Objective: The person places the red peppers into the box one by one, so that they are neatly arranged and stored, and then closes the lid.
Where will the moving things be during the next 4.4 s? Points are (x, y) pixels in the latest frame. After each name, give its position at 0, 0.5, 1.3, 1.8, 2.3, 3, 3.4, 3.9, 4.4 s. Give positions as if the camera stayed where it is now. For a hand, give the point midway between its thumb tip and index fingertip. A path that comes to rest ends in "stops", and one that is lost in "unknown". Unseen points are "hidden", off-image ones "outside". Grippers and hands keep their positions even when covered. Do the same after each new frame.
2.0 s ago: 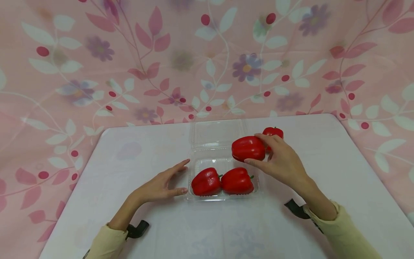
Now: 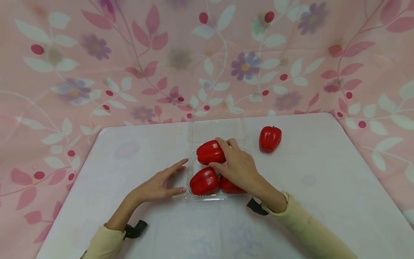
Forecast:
red bell pepper: (212, 153) (207, 155) (207, 156) stops
right hand: (212, 153) (207, 156) (210, 157) (210, 157) (210, 158) (208, 159) (206, 161) (211, 159) (223, 155)

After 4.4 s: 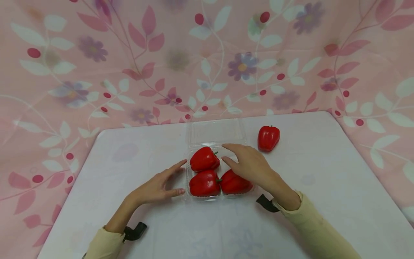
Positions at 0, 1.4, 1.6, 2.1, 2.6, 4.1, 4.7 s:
right hand: (221, 155) (254, 143) (257, 141) (264, 138) (267, 135) (272, 137) (272, 139)

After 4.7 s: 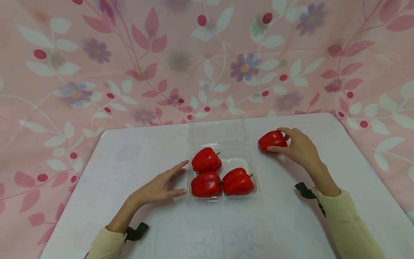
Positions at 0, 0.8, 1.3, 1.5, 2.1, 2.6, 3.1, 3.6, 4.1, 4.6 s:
red bell pepper: (272, 142) (272, 141) (267, 139) (264, 139) (256, 140) (250, 143) (243, 146) (239, 149) (236, 153) (235, 154)
right hand: (274, 140) (274, 139) (270, 137) (267, 137) (259, 137) (252, 141) (246, 145) (241, 148) (239, 151) (237, 153)

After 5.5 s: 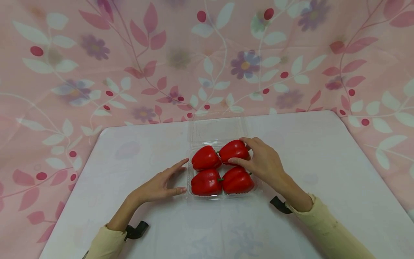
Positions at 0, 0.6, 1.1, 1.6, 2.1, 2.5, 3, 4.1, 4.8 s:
right hand: (235, 152) (234, 152) (233, 153) (234, 155) (234, 156) (238, 154) (246, 147) (248, 128) unknown

